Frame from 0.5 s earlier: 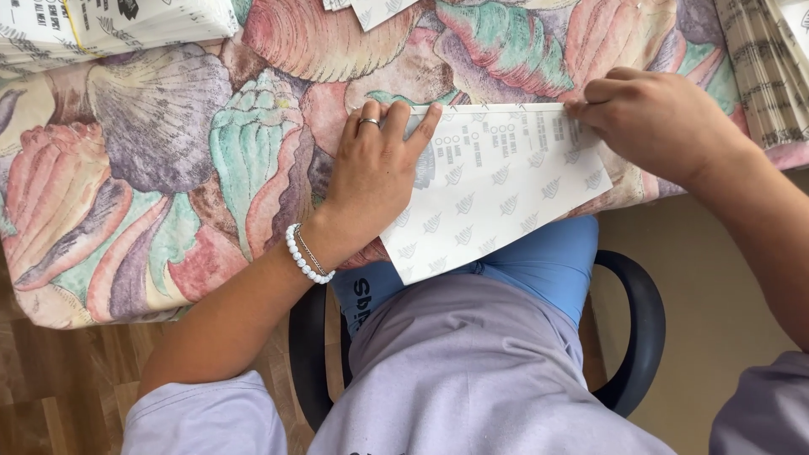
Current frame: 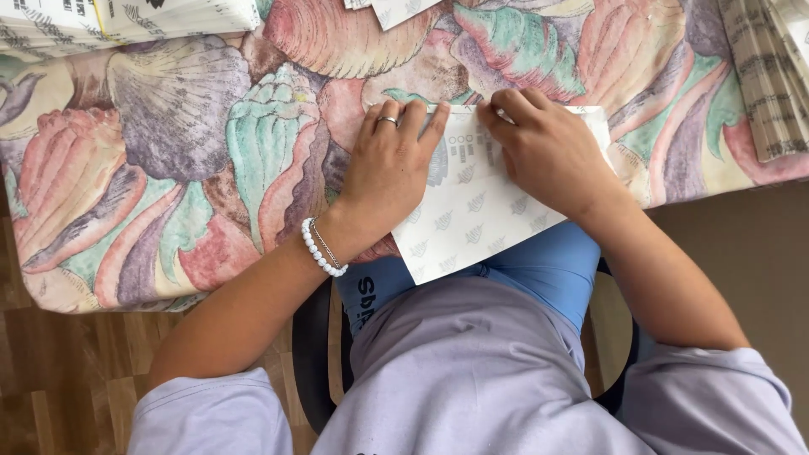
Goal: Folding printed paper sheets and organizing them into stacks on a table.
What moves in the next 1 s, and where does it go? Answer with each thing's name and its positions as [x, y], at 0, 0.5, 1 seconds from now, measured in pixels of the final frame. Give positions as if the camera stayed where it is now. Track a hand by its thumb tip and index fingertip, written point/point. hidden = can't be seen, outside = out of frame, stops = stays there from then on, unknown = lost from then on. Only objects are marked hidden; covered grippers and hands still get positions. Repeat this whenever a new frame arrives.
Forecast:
right hand: [513, 137]/[485, 107] [576, 117]/[554, 126] [545, 119]/[511, 121]

